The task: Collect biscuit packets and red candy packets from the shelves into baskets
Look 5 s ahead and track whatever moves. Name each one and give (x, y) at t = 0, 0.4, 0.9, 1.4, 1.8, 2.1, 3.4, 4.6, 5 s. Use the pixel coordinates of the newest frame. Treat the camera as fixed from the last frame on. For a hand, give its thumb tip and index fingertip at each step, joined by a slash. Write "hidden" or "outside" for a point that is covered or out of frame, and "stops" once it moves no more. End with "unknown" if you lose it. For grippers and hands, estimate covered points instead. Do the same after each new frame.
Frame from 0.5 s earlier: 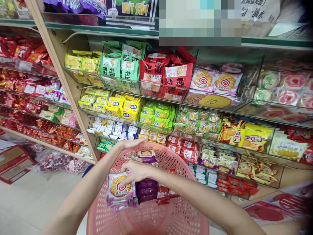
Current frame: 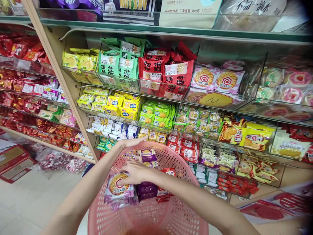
pink plastic basket: (148, 199) (148, 200) (150, 196) (151, 196) (152, 193) (152, 192) (148, 189) (147, 194) (146, 195)
red and white candy packet: hidden hidden hidden hidden hidden hidden (188, 153) (168, 175) (161, 177)
right hand: (116, 187)/(123, 177) (142, 147)/(141, 143) (174, 143)/(173, 149) (175, 154)/(174, 158) (173, 154)/(171, 157) (173, 154)/(170, 156) (193, 154)/(190, 148) (169, 175)/(171, 174) (163, 181)/(164, 178)

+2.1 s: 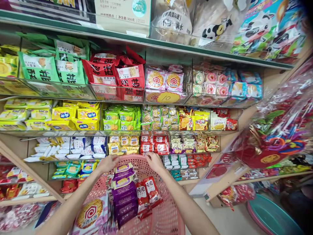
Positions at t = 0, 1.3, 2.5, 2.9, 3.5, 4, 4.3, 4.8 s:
pink plastic basket: (132, 204) (127, 202) (127, 209) (126, 211) (124, 207) (125, 204) (125, 204) (124, 202)
red and white candy packet: hidden (161, 149) (145, 179) (139, 184) (138, 185) (140, 186) stops
left hand: (121, 157)/(119, 162) (114, 157)/(113, 159) (116, 157)/(114, 160) (115, 158)/(113, 160) (116, 157)/(113, 157) (116, 157)/(113, 158) (114, 158)/(112, 158) (111, 159)/(109, 163)
right hand: (147, 155)/(145, 158) (165, 150)/(161, 144) (145, 178)/(147, 176) (140, 187)/(141, 183) (139, 185)/(141, 186) (143, 172)/(145, 173) (157, 142)/(156, 140) (153, 137)/(153, 137)

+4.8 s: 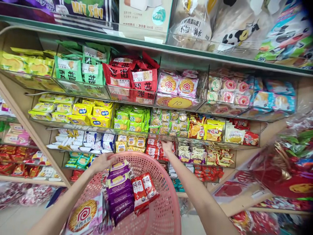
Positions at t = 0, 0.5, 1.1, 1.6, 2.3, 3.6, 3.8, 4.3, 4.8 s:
pink plastic basket: (125, 200) (125, 201) (124, 202) (124, 202) (124, 204) (123, 209) (124, 210) (123, 212) (123, 214)
red and white candy packet: hidden hidden (166, 148) (165, 150) (165, 152) (152, 182) (152, 184) (153, 187) (153, 189)
right hand: (160, 141)/(160, 140) (161, 140)/(160, 141) (163, 142)/(164, 143) (165, 146)/(166, 146) (168, 149)/(169, 150) (160, 186)/(162, 189) (162, 192)/(163, 195) (160, 198)/(165, 202) (158, 207)/(143, 174)

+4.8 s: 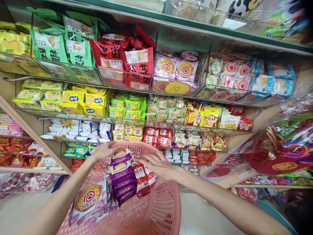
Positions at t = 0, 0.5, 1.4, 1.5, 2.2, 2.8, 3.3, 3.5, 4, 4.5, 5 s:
red and white candy packet: hidden hidden hidden hidden (164, 141) (161, 141) (160, 140) (159, 140) (157, 142) (137, 165) (135, 170)
left hand: (120, 146)/(116, 145) (119, 147)/(115, 146) (120, 146)/(116, 145) (120, 145)/(116, 144) (118, 146)/(115, 145) (114, 147)/(111, 148) (114, 147)/(111, 147) (112, 148)/(110, 147) (115, 146)/(111, 147) stops
right hand: (155, 187)/(141, 160) (153, 190)/(138, 160) (145, 193)/(135, 164) (145, 192)/(136, 164) (144, 160)/(141, 144) (156, 135)/(155, 128) (154, 134)/(153, 129) (154, 134)/(153, 129) (159, 148)/(158, 137) (138, 167)/(138, 154) (133, 178)/(134, 149)

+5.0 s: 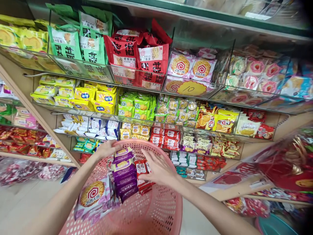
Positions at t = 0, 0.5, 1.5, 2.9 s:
red and white candy packet: hidden (157, 140) (156, 140) (148, 163)
left hand: (122, 145)/(118, 146) (122, 146)/(118, 146) (116, 147)/(111, 145) (120, 146)/(114, 143)
right hand: (139, 180)/(141, 150) (144, 189)/(138, 151) (159, 142)/(153, 134) (149, 167)/(149, 146)

